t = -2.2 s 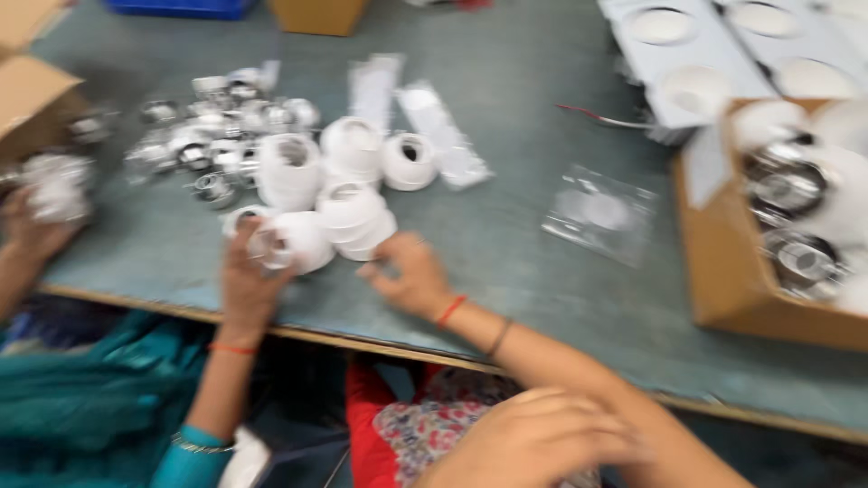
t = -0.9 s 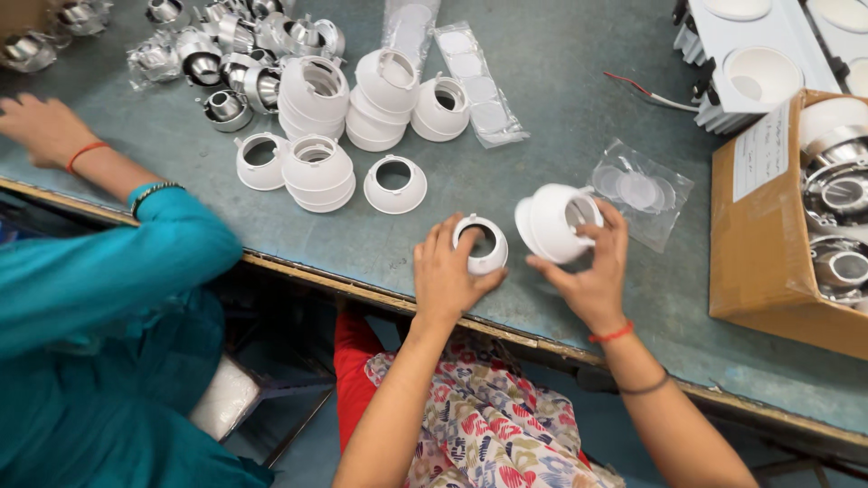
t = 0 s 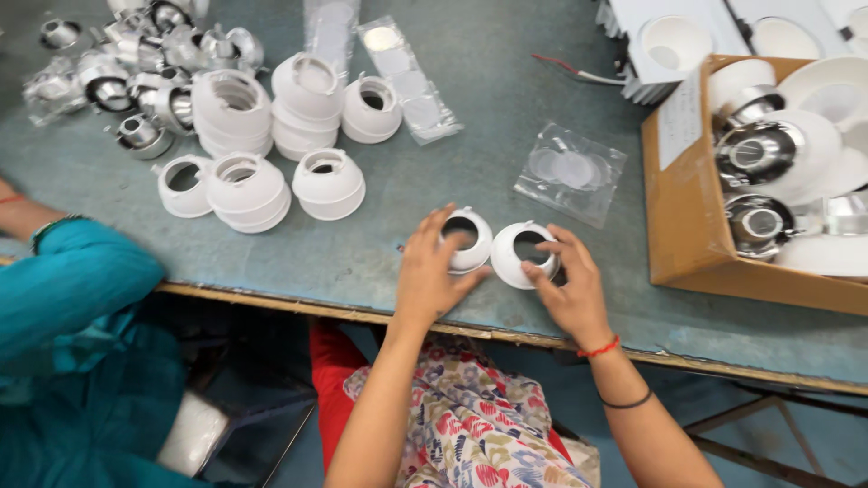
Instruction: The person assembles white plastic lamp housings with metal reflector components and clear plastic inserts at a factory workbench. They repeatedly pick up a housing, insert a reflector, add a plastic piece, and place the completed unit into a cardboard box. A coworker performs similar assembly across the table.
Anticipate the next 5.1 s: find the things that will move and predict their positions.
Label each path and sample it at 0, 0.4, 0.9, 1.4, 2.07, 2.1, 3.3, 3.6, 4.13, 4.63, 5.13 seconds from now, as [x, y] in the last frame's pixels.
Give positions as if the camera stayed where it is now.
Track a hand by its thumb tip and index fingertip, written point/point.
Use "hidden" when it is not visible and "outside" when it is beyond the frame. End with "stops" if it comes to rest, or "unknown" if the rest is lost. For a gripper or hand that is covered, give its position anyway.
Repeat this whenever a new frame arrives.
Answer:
white plastic lamp housing: [462, 239] [455, 250] [449, 260] [446, 276] [433, 287] [431, 289] [464, 323] stops
white plastic lamp housing: [525, 255] [525, 269] [525, 269] [525, 269] [525, 269] [525, 269] [528, 318] [536, 325] [542, 335] [555, 344] [571, 338]
frosted plastic disc: hidden hidden [568, 191] [572, 209] [598, 211] [596, 216] [574, 344] [554, 371] [567, 393] [586, 395] [592, 367]
left hand: [485, 272]/[465, 241] [474, 267]/[446, 259] [470, 278]/[444, 266] [468, 292]/[443, 279] [459, 292]/[429, 265] [458, 291]/[426, 264] [541, 378]/[514, 306] [551, 384]/[525, 312] [560, 392]/[534, 319] [577, 399]/[549, 321] [586, 388]/[576, 335]
right hand: [530, 264]/[545, 247] [554, 181]/[587, 154] [555, 198]/[580, 167] [571, 214]/[590, 184] [611, 200]/[616, 192] [606, 205]/[612, 198] [597, 316]/[595, 302] [572, 313]/[565, 304] [569, 328]/[568, 318] [572, 336]/[605, 322] [597, 316]/[605, 313]

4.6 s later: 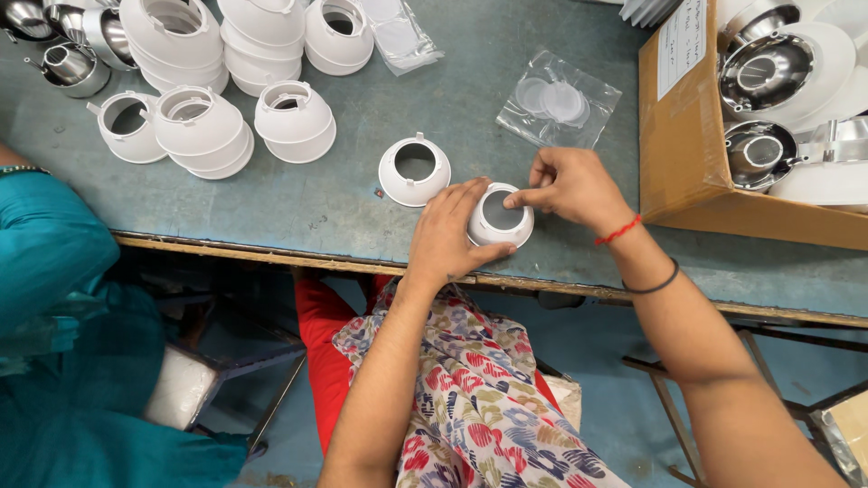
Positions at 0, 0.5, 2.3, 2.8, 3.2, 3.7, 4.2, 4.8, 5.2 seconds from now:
white plastic lamp housing: [414, 171] [414, 171] [428, 159] [472, 220] [479, 214] [476, 217] [475, 221] [479, 228] [481, 233]
white plastic lamp housing: [500, 218] [513, 209] [521, 165] stops
frosted plastic disc: [502, 209] [516, 202] [529, 156] stops
frosted plastic disc: hidden hidden hidden [488, 188] [480, 201] [479, 210] [479, 214] [482, 221] [486, 226]
left hand: [511, 250]/[488, 180] [521, 244]/[513, 195] [469, 156]/[418, 115] [503, 243]/[436, 180] [519, 237]/[438, 182] [505, 249]/[432, 190] [505, 252]/[436, 194] [508, 255]/[469, 204] [508, 261]/[474, 216]
right hand: [512, 202]/[542, 189] [538, 191]/[547, 189] unknown

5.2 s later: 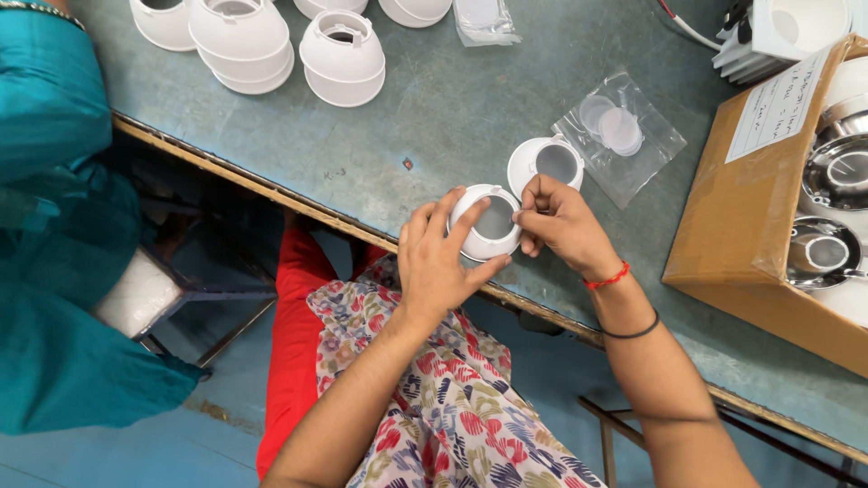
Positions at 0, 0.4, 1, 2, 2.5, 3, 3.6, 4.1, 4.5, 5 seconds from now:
white plastic lamp housing: [487, 222] [490, 228] [514, 232] stops
frosted plastic disc: [494, 217] [497, 221] [523, 228] stops
chrome metal reflector: hidden hidden hidden hidden hidden hidden hidden outside [467, 294] [611, 276]
chrome metal reflector: hidden hidden hidden hidden hidden hidden hidden outside [437, 275] [375, 155]
left hand: [503, 260]/[485, 203] [507, 243]/[473, 176] [408, 127]/[379, 93] outside outside outside outside outside [465, 319]/[455, 271] [408, 160]/[378, 135]
right hand: [517, 215]/[527, 212] [532, 213]/[545, 215] [567, 218]/[571, 226] [583, 255]/[585, 260] [577, 255]/[580, 259] [580, 260]/[582, 263] [582, 249]/[586, 255] [590, 235]/[593, 238] [453, 330]/[483, 243] [572, 286]/[639, 247]

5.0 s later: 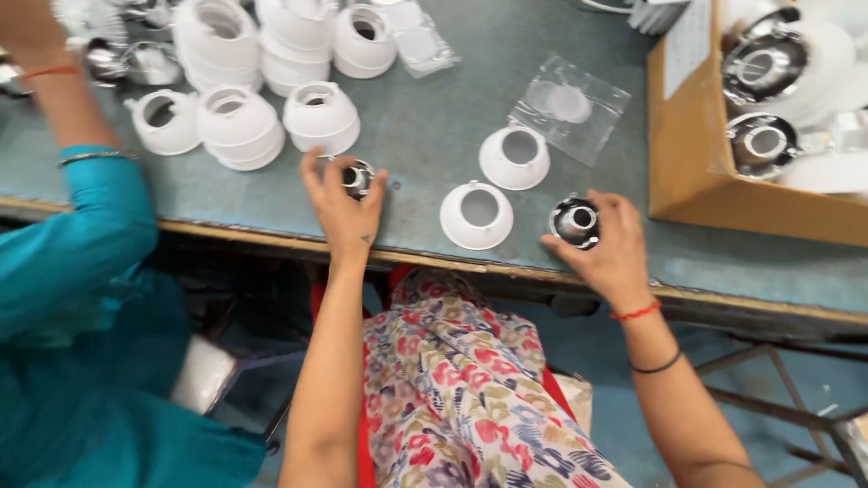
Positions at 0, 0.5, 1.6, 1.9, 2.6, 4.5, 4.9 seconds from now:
white plastic lamp housing: [476, 216] [488, 214] [482, 239] [490, 243] [498, 248] hidden hidden
white plastic lamp housing: [514, 157] [514, 157] [514, 157] [514, 157] [514, 157] [514, 157] [504, 179]
frosted plastic disc: [519, 146] [519, 146] [519, 146] [519, 146] [519, 146] [519, 146] [509, 168]
chrome metal reflector: [576, 222] [576, 236] [499, 233] [503, 237] [504, 231] hidden hidden
chrome metal reflector: [353, 179] [354, 181] [354, 181] [354, 181] [354, 181] [362, 186] [446, 219]
left hand: [382, 178]/[353, 166] [518, 242]/[479, 175] [491, 260]/[472, 205] [499, 267]/[498, 197] [521, 284]/[488, 188] [406, 204]/[372, 172] [472, 240]/[429, 180]
right hand: [549, 241]/[590, 191] [553, 262]/[584, 202] [479, 254]/[511, 195] [483, 260]/[512, 199] [523, 262]/[552, 152] [801, 140]/[861, 104] [496, 207]/[507, 158]

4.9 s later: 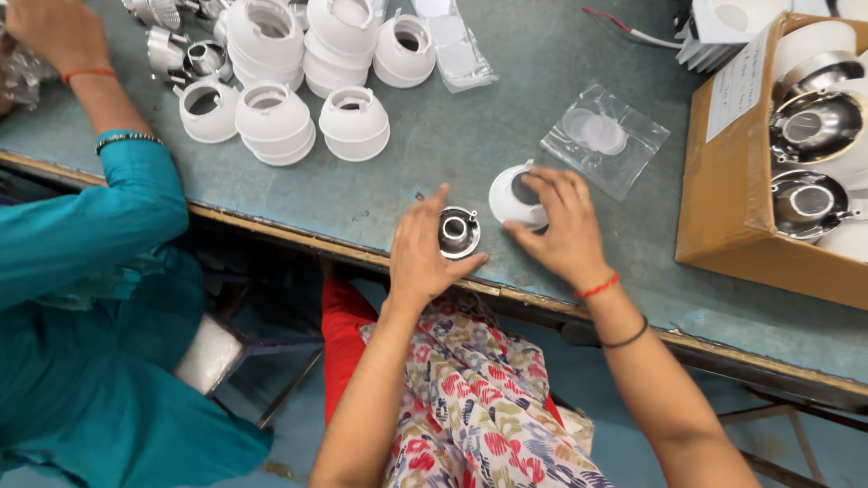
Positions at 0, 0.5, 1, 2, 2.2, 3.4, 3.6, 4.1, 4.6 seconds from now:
white plastic lamp housing: [521, 198] [518, 213] [519, 214] [503, 260] [513, 258] [481, 256] [488, 257] outside outside
frosted plastic disc: [526, 188] [524, 206] [525, 206] hidden hidden hidden hidden hidden hidden
chrome metal reflector: [456, 232] [500, 273] [615, 235] [514, 248] [517, 247] [491, 248] [495, 249] outside outside
left hand: [481, 255]/[444, 190] [524, 298]/[463, 238] [526, 248]/[505, 143] [512, 291]/[471, 213] [525, 293]/[514, 210] [482, 303]/[450, 192] [433, 272]/[424, 185] [417, 233]/[429, 207] [426, 241]/[435, 217]
right hand: [509, 225]/[526, 178] [474, 341]/[516, 249] [592, 261]/[630, 209] [501, 278]/[530, 206] [507, 291]/[540, 196] [460, 285]/[487, 218] [467, 281]/[501, 221] outside outside

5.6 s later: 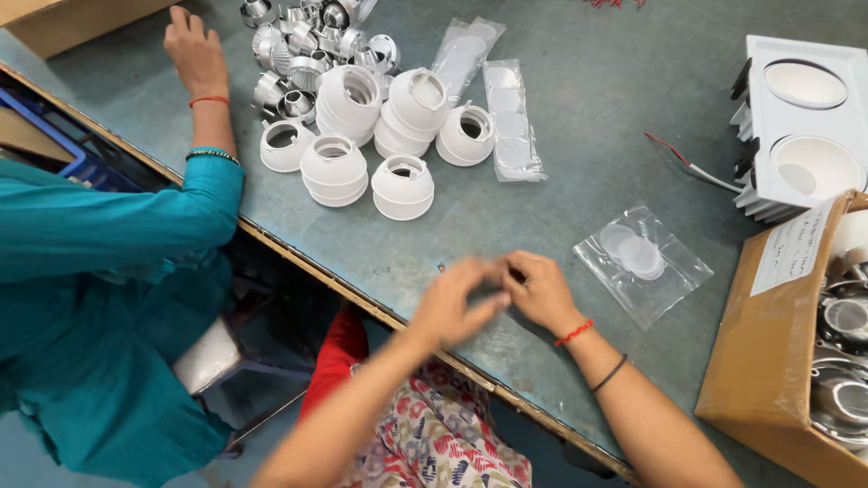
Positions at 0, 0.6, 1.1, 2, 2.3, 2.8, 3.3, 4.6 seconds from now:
white plastic lamp housing: [467, 133] [475, 136] [508, 239] [443, 287] [445, 289] [441, 297] [450, 274] [424, 258]
white plastic lamp housing: [464, 150] [478, 155] [511, 262] [513, 305] [513, 305] [513, 305] [513, 305] [516, 322]
frosted plastic disc: hidden hidden hidden hidden hidden [643, 253] [665, 248] [564, 272]
left hand: [504, 287]/[500, 257] [469, 141]/[493, 103] [486, 269]/[513, 214] [452, 294]/[448, 279] [452, 295]/[439, 257] [454, 309]/[440, 269] [469, 295]/[457, 233] [525, 351]/[508, 292]
right hand: [494, 273]/[496, 266] [484, 267]/[487, 263] [566, 219]/[559, 220] [527, 238]/[520, 245] [519, 247]/[517, 253] [627, 251]/[669, 240] [644, 243]/[699, 224] [586, 273]/[593, 261]

